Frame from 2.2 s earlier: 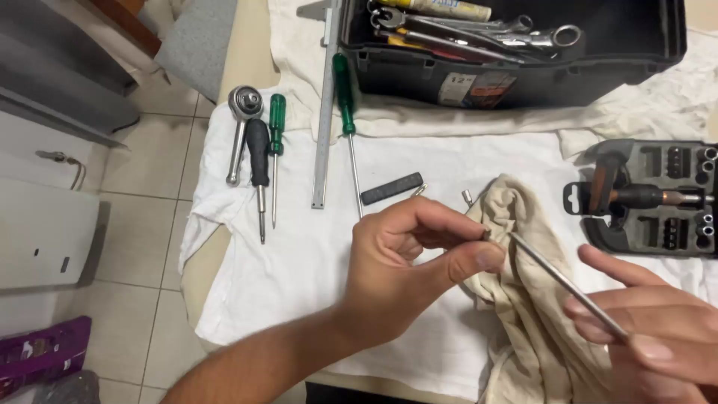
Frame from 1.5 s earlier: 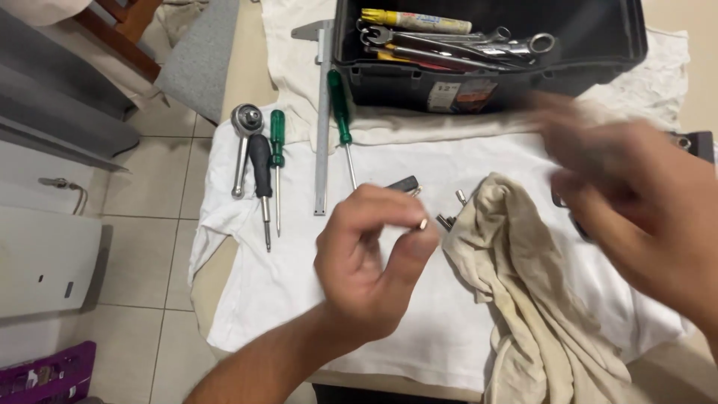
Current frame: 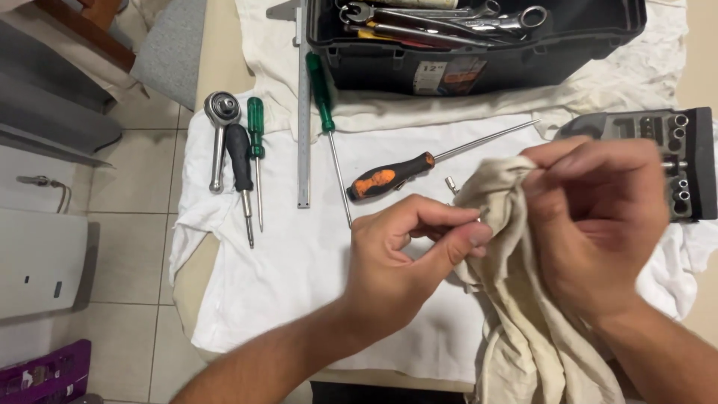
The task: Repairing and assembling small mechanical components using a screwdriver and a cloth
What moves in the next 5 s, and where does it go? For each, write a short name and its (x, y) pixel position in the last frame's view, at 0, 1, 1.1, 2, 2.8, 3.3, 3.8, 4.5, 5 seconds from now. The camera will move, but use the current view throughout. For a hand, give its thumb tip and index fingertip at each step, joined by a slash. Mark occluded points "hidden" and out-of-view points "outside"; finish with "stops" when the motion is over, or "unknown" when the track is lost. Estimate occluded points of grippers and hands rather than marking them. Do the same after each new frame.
beige wiping cloth: (527, 286) (527, 307) (528, 310) (528, 308) (525, 309) (524, 313) (557, 303) (538, 300) (542, 304)
small silver screwdriver bit: (481, 218) (483, 218) (487, 222) (480, 220) (478, 215) (481, 209) (408, 225) (436, 218) (459, 214)
left hand: (484, 234)/(476, 223) (483, 236)/(476, 227) (485, 238)/(478, 230) (485, 235)/(473, 226) (482, 232)/(473, 224) (483, 229)/(474, 219) (402, 178)/(412, 153) (398, 232)/(405, 232) (453, 221)/(454, 204)
right hand: (536, 180)/(566, 165) (497, 222)/(529, 183) (498, 220)/(531, 187) (491, 219)/(500, 192) (489, 213)/(508, 195) (501, 201)/(519, 191) (576, 197)/(564, 183) (530, 204)/(506, 200) (517, 205)/(506, 188)

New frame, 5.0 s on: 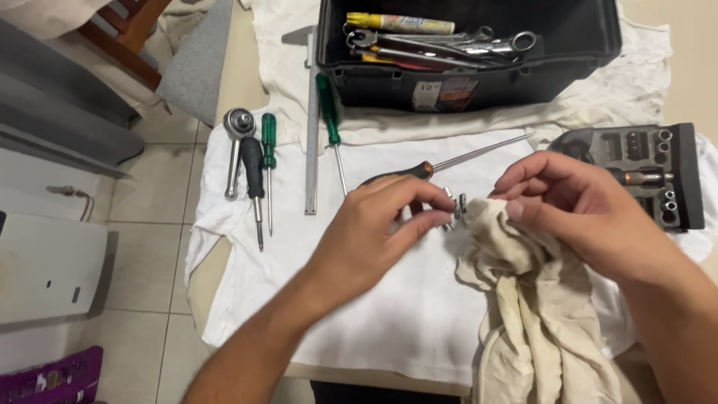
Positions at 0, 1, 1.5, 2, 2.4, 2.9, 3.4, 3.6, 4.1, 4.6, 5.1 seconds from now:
beige wiping cloth: (530, 301) (525, 301) (521, 295) (520, 283) (518, 287) (521, 279) (518, 275) (522, 265) (511, 286) (516, 293) (513, 287)
small silver screwdriver bit: (451, 215) (470, 223) (465, 216) (463, 227) (464, 235) (464, 230) (454, 220) (461, 224) (482, 240) (482, 238) (479, 231)
left hand: (446, 223)/(447, 207) (471, 235)/(456, 216) (464, 224)/(445, 216) (467, 231)/(446, 231) (470, 240)/(450, 235) (465, 236)/(448, 233) (453, 223)/(437, 226) (464, 236)/(446, 233) (479, 248)/(475, 239) (482, 249)/(469, 245) (477, 245)/(462, 250)
right hand: (508, 210)/(498, 195) (485, 237)/(481, 207) (480, 229)/(476, 234) (524, 180)/(495, 195) (479, 268)/(467, 264) (569, 186)/(542, 215) (485, 272)/(456, 233) (470, 257)/(461, 226) (476, 253)/(484, 234) (479, 254)/(486, 233) (475, 241)/(487, 231)

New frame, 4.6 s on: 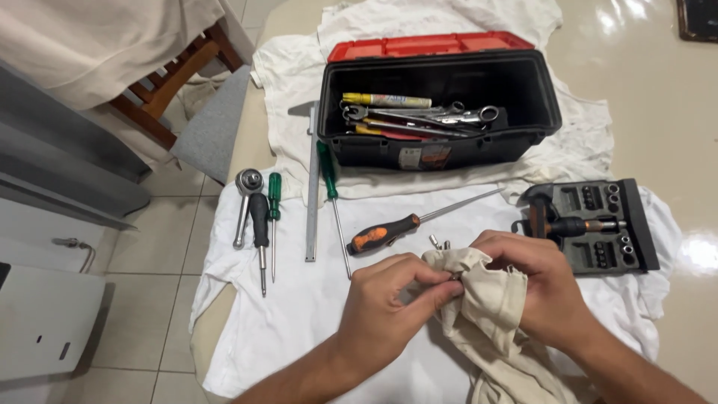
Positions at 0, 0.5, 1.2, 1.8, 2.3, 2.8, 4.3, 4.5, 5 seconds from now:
left hand: (458, 288)/(447, 284) (455, 284)/(442, 289) (453, 282)/(441, 287) (456, 282)/(438, 289) (457, 286)/(434, 293) (456, 293)/(442, 295) (449, 277)/(428, 292) (446, 278)/(427, 295) (452, 281)/(431, 303)
right hand: (457, 292)/(463, 274) (454, 281)/(465, 273) (461, 284)/(464, 268) (457, 289)/(467, 268) (459, 290)/(459, 274) (461, 296)/(462, 280) (458, 290)/(463, 262) (459, 272)/(459, 264) (455, 276)/(461, 272)

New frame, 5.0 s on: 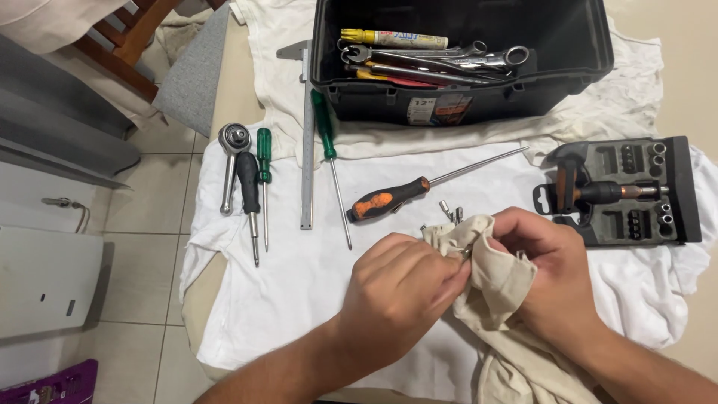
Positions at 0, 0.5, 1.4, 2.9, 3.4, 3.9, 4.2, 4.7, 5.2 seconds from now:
beige wiping cloth: (503, 309) (516, 297) (504, 309) (509, 310) (505, 311) (504, 316) (504, 317) (502, 316) (512, 310)
left hand: (470, 261)/(444, 287) (472, 260)/(442, 274) (468, 260)/(450, 282) (470, 267)/(448, 279) (471, 268)/(451, 289) (462, 267)/(447, 286) (463, 267)/(447, 288) (462, 267)/(448, 286) (476, 277)/(455, 292)
right hand: (470, 251)/(477, 247) (487, 257)/(485, 237) (472, 243)/(476, 245) (486, 247)/(474, 243) (478, 242)/(479, 251) (488, 261)/(472, 249) (475, 258)/(473, 253) (474, 256)/(478, 255) (481, 236)/(482, 236)

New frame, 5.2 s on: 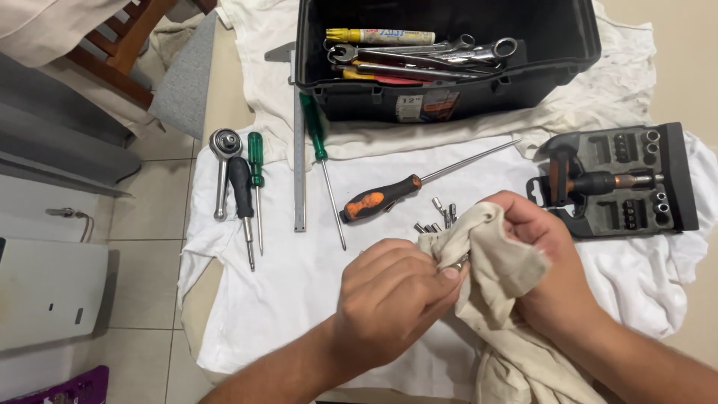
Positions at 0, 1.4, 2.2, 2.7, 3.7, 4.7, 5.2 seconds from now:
beige wiping cloth: (505, 305) (501, 313) (519, 298) (509, 325) (519, 329) (524, 328) (523, 320)
small silver screwdriver bit: (462, 260) (461, 253) (459, 268) (459, 265) (480, 274) hidden hidden
left hand: (463, 275)/(444, 291) (455, 269)/(452, 265) (469, 281)/(445, 269) (456, 275)/(448, 267) (471, 285)/(473, 270) (358, 262)/(360, 273) (360, 251)/(354, 264)
right hand: (472, 232)/(473, 232) (480, 253)/(507, 252) (512, 237)/(522, 214) (490, 287)/(490, 267) (488, 274)/(487, 277) (508, 268)/(511, 264) (514, 259)/(515, 235)

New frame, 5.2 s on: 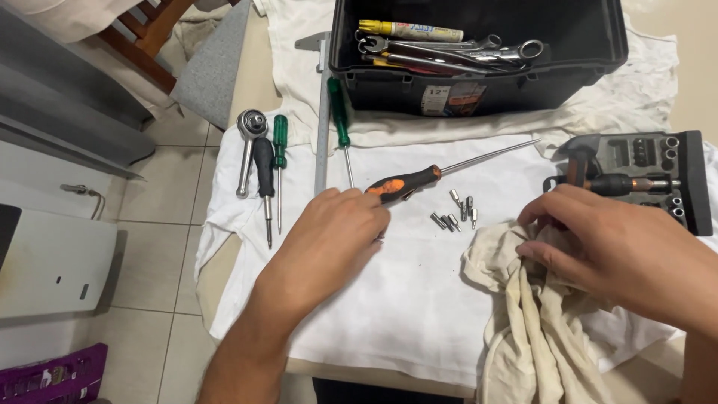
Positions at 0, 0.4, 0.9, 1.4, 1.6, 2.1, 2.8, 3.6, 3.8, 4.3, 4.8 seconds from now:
orange and black screwdriver: (434, 172) (434, 172) (434, 172) (427, 148) stops
small silver screwdriver bit: hidden hidden hidden (410, 193) (410, 193) (436, 202) (479, 216) (489, 227) (487, 227) (502, 218) (499, 213)
black rectangular bit holder: hidden hidden hidden (386, 183) (386, 183) (386, 183) (386, 183) (386, 183) (386, 183) (392, 187) (469, 214)
left hand: (379, 234)/(372, 246) (410, 217)/(424, 230) (415, 217)/(424, 227) (383, 183)/(388, 163) (387, 182)/(390, 171) (410, 196)/(415, 192) (477, 236)/(471, 212) (483, 245)/(474, 231) (478, 242)/(469, 233) (389, 198)/(388, 187) (476, 234)/(473, 206)
right hand: (530, 250)/(531, 228) (533, 243)/(536, 213) (550, 239)/(552, 198) (547, 236)/(549, 204) (543, 238)/(545, 204) (518, 242)/(522, 210) (487, 225)/(489, 209) (495, 237)/(487, 220) (495, 229)/(483, 222) (514, 218)/(502, 210) (506, 217)/(497, 206)

